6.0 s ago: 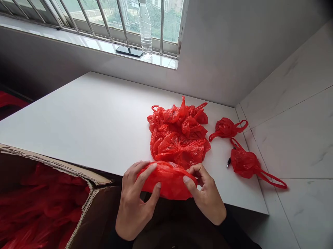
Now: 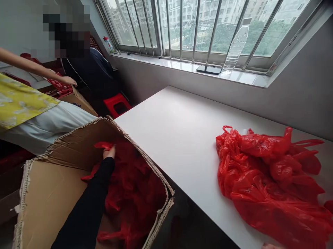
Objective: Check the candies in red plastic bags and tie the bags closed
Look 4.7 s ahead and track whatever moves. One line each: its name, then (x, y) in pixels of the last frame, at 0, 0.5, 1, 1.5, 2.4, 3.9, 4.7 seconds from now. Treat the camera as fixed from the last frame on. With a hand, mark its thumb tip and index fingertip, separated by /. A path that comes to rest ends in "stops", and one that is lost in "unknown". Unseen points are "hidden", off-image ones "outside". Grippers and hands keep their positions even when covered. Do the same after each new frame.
red plastic bag of candies: (276, 207) (276, 207) (276, 207) (260, 184) (255, 186) (263, 146) (263, 146)
pile of red plastic bags: (271, 156) (271, 156) (271, 156) (262, 142) (251, 146) (277, 137) (277, 137)

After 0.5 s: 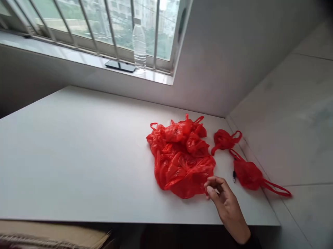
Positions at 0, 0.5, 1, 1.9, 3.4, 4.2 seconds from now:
red plastic bag of candies: (248, 174) (248, 174) (248, 174) (248, 174) (248, 174) (221, 149)
red plastic bag of candies: (183, 173) (183, 173) (185, 171) (185, 173) (176, 142) (176, 142)
pile of red plastic bags: (178, 137) (178, 137) (181, 134) (175, 140) (182, 130) (182, 130)
white notebook: hidden hidden hidden hidden (222, 192) (246, 196)
right hand: (208, 187)/(206, 181) (209, 150)/(214, 137) (200, 123)/(202, 123) (172, 124)/(172, 123) (214, 154)/(211, 151) (235, 150)/(233, 140)

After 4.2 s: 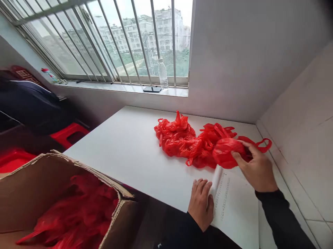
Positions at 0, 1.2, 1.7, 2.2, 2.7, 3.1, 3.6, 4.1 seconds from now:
red plastic bag of candies: (228, 152) (178, 161) (178, 161) (178, 161) (178, 161) (176, 171) (188, 199) (190, 194)
small red plastic bag of candies: (249, 145) (249, 145) (241, 139) (223, 133) (224, 139) stops
black and clear pen: hidden (253, 155) (250, 138) (220, 137) (229, 172) (226, 172) stops
left hand: (208, 198)/(213, 184) (204, 199)/(216, 193) (219, 211)/(234, 203) (224, 211)/(231, 206) (222, 216)/(232, 215) (179, 195)/(177, 189) (163, 187)/(164, 187) (163, 183)/(159, 176)
right hand: (234, 152)/(236, 143) (245, 159)/(247, 160) (239, 143)/(243, 141) (216, 139)/(218, 138) (227, 163)/(231, 149) (178, 170)/(172, 161) (214, 188)/(212, 179) (220, 180)/(217, 179)

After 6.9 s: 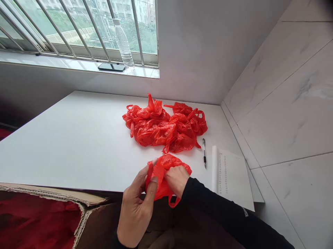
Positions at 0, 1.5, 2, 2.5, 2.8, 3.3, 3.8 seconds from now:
red plastic bag of candies: (168, 176) (179, 190) (162, 241) (165, 219) (174, 210) (176, 198) (175, 188)
left hand: (155, 179)/(152, 161) (133, 204)/(144, 185) (212, 227)/(209, 208) (204, 227)/(203, 218) (167, 175)/(177, 175) (176, 196)/(177, 197) (170, 178)/(178, 167)

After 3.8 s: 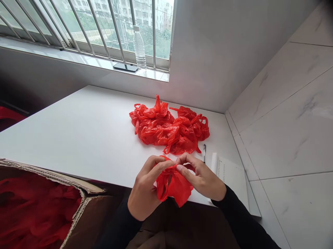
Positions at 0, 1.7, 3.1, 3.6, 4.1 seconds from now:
red plastic bag of candies: (174, 184) outside hidden hidden hidden
left hand: (170, 175)/(179, 164) outside unknown

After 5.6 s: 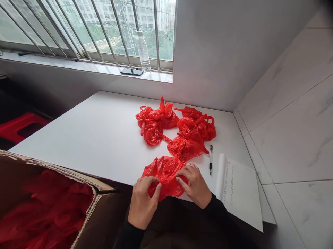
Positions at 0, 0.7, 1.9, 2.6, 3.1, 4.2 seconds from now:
red plastic bag of candies: (164, 176) (170, 179) (169, 184) (172, 181) (173, 180) (164, 183)
left hand: (159, 184)/(159, 184) (149, 179)/(147, 169) (154, 193)/(151, 179) (160, 188)/(162, 184) (161, 187)/(157, 186) (151, 165)/(149, 166)
right hand: (179, 177)/(176, 178) (199, 174)/(197, 170) (176, 191)/(181, 182) (191, 187)/(182, 175) (193, 178)/(189, 181) (180, 176)/(176, 171)

